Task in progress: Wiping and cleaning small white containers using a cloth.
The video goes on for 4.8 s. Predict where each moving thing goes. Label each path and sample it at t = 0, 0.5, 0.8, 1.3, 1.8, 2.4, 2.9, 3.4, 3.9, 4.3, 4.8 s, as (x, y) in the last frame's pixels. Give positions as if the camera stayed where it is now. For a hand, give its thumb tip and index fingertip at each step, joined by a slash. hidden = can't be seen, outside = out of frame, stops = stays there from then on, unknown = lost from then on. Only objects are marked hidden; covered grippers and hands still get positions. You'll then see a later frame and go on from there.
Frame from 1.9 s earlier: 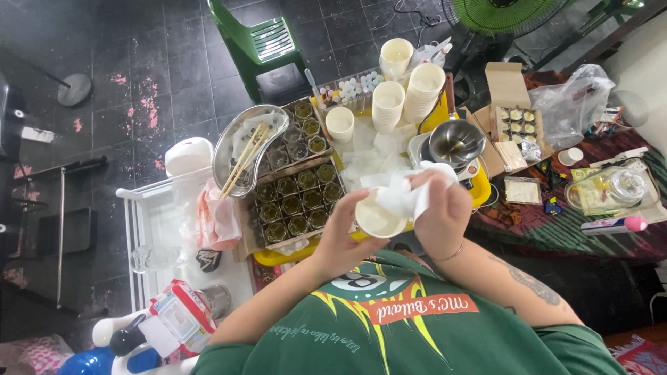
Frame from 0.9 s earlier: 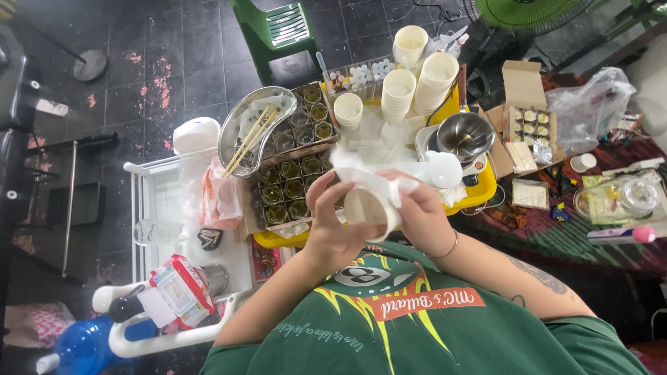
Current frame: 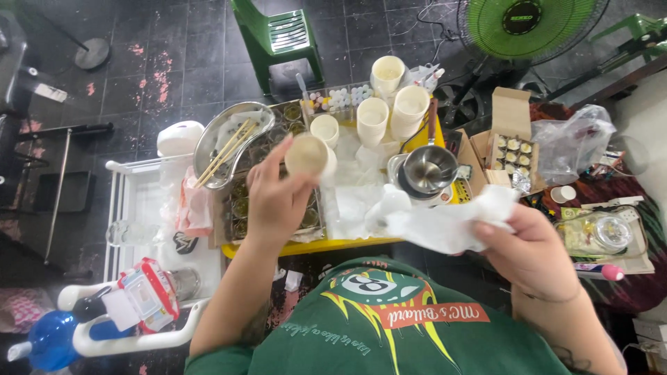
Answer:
white tissue cloth: (453, 222) (498, 240) (494, 241) (496, 238) (519, 158) (415, 179) (450, 281) (450, 247) (391, 241) stops
white paper cup: (310, 157) (323, 126) stops
white paper cup: (372, 114) (372, 114) (372, 114) (369, 104) (401, 140) (399, 196) (425, 234) (348, 181) (366, 164) (375, 168) (363, 166)
left hand: (314, 184)/(311, 182) (331, 139)/(326, 135) (368, 129)/(358, 104) (373, 119)/(373, 118) (402, 155)/(401, 152) (400, 223)/(406, 221) (410, 243)/(426, 248) (368, 198)/(355, 197) (375, 179)/(363, 145) (386, 183)/(371, 146) (377, 182)/(358, 146)
right hand: (481, 227)/(468, 211) (532, 235)/(521, 225) (527, 235)/(513, 227) (527, 230)/(515, 224) (544, 174)/(536, 160) (432, 187)/(410, 164) (451, 196)/(418, 214) (432, 231)/(430, 216) (377, 230)/(389, 183) (378, 228)/(386, 200) (384, 237)/(393, 176)

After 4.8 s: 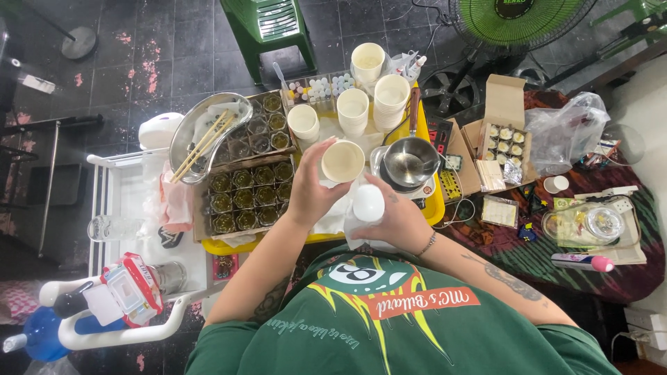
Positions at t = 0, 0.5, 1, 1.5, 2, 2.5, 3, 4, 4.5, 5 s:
white tissue cloth: (360, 240) (424, 239) (368, 208) (374, 214) (360, 225) (366, 216) (372, 208) (347, 230) (366, 200) (354, 236)
white paper cup: (342, 162) (339, 193) (356, 227) (354, 235) (342, 232) (351, 220) (345, 219) (339, 223) (339, 220) (337, 237)
left hand: (351, 180)/(329, 143) (349, 217)/(306, 154) (345, 220)/(352, 198) (375, 264)/(354, 226) (331, 199)/(354, 205) (355, 224)/(347, 191) (337, 211)/(342, 187) (314, 201)/(351, 199) (339, 253)/(319, 194) (335, 205)/(357, 216)
right hand: (355, 236)/(367, 174) (440, 241)/(441, 225) (377, 281)/(370, 238) (399, 259)/(354, 229) (364, 263)/(359, 240) (366, 288)/(340, 236) (379, 293)/(361, 242) (377, 247)/(345, 250) (356, 254)/(352, 239) (386, 221)/(358, 231)

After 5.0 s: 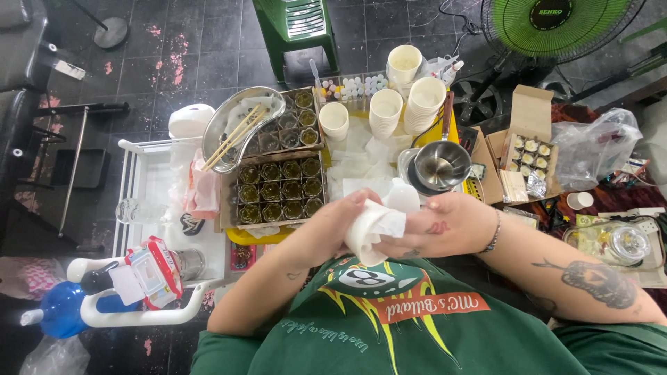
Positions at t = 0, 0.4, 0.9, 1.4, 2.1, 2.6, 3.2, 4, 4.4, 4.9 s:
white tissue cloth: (377, 229) (390, 217) (409, 199) (408, 197) (480, 203) (486, 221) (483, 227) (421, 215) (401, 234) (403, 237)
white paper cup: (363, 227) (355, 201) (375, 194) (376, 186) (328, 105) (335, 109) (335, 117) stops
white paper cup: (386, 105) (386, 105) (386, 105) (386, 105) (386, 105) (386, 105) (385, 104) (375, 155) (378, 159) (384, 159)
white-capped plastic bottle: (401, 195) (401, 195) (401, 195) (401, 195) (401, 195) (401, 195) (401, 195) (404, 200) (390, 206) (392, 205)
left hand: (363, 195)/(383, 209) (349, 196)/(349, 173) (385, 219)/(387, 221) (383, 218)/(383, 195) (341, 121)/(316, 101) (355, 123)/(332, 103) (388, 122)/(391, 118) (376, 173)/(372, 132) (383, 178)/(368, 127) (382, 181)/(380, 136)
right hand: (410, 217)/(382, 224) (363, 259)/(348, 213) (405, 224)/(397, 201) (416, 206)/(388, 183) (506, 199)/(497, 185) (510, 220)/(504, 205) (500, 225)/(491, 213) (402, 240)/(410, 176) (375, 224)/(384, 185) (378, 226)/(388, 185)

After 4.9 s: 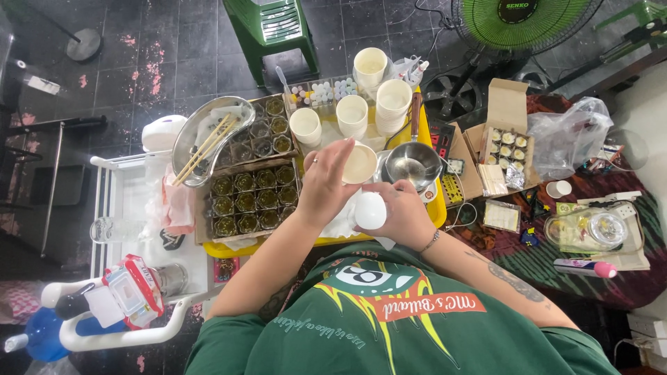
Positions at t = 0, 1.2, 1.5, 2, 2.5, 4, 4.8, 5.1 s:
white tissue cloth: (384, 241) (398, 188) (375, 212) (372, 197) (380, 196) (385, 230) (380, 201) (380, 195)
white paper cup: (359, 165) (358, 204) (359, 208) (363, 202) (350, 198) (359, 215) (354, 210) (339, 209)
left hand: (361, 185)/(353, 142) (370, 221)/(362, 183) (346, 185)/(365, 185) (340, 182)/(358, 184) (340, 190)/(345, 175) (362, 240)/(342, 202) (353, 222)/(361, 225) (338, 225)/(335, 180)
right hand: (358, 231)/(366, 189) (387, 237)/(375, 225) (362, 245)/(373, 221) (379, 273)/(370, 209) (366, 267)/(370, 193) (392, 249)/(359, 210) (371, 233)/(356, 214) (364, 243)/(348, 232)

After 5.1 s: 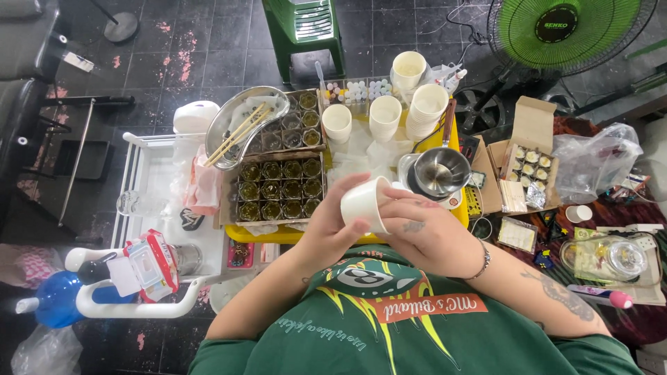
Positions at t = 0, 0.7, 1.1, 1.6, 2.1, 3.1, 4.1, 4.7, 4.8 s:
white tissue cloth: (409, 195) (412, 181) (389, 164) (377, 210) (403, 203) (488, 235) (480, 233) (434, 190) (436, 199)
white paper cup: (366, 205) (377, 186) (403, 208) (384, 224) (402, 237) (345, 123) stops
white paper cup: (385, 111) (385, 111) (385, 111) (385, 111) (385, 111) (385, 111) (393, 95) (434, 201) (423, 193)
left hand: (365, 220)/(365, 176) (390, 224)/(374, 202) (400, 243)/(394, 230) (392, 249)/(406, 234) (401, 272)/(401, 253) (360, 138)/(347, 99) (400, 121)/(387, 113) (434, 220)/(439, 197) (435, 227)/(431, 205)
right hand: (388, 241)/(374, 228) (420, 212)/(419, 197) (405, 243)/(407, 180) (380, 245)/(385, 229) (402, 274)/(392, 209) (501, 236)/(487, 226) (494, 234)/(481, 223) (440, 229)/(432, 180) (451, 230)/(427, 175)

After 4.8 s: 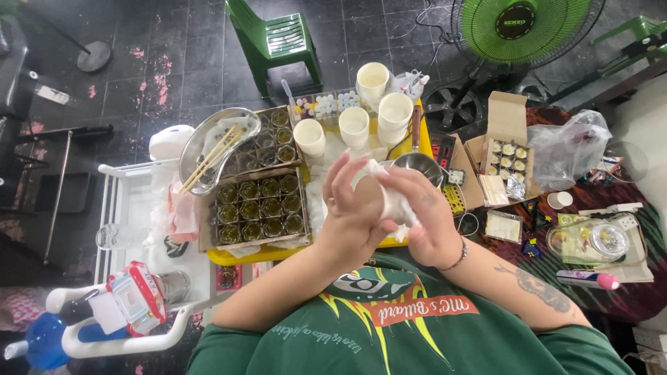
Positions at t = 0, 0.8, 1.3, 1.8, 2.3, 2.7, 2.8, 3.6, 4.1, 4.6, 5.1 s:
white tissue cloth: (394, 198) (376, 177) (404, 212) (396, 214) (417, 218) hidden hidden hidden (420, 193) (380, 230) (381, 223)
white paper cup: (373, 195) (375, 205) (381, 211) (377, 216) (324, 191) (343, 166) (349, 163) (358, 168) (343, 185) (346, 207) (352, 215)
left hand: (398, 225)/(395, 204) (379, 202)/(397, 197) (391, 247)/(382, 235) (385, 240)/(380, 247) (347, 206)/(308, 180) (350, 180)/(336, 135) (354, 178)/(346, 135) (360, 185)/(354, 141) (359, 205)/(320, 149) (361, 232)/(344, 181) (370, 244)/(341, 202)
right hand: (408, 227)/(385, 176) (383, 223)/(380, 187) (407, 185)/(383, 185) (406, 217)/(389, 197) (422, 210)/(421, 212) (363, 245)/(374, 186) (353, 237)/(362, 192) (355, 234)/(368, 188) (428, 205)/(438, 167) (372, 232)/(360, 212) (375, 251)/(351, 224)

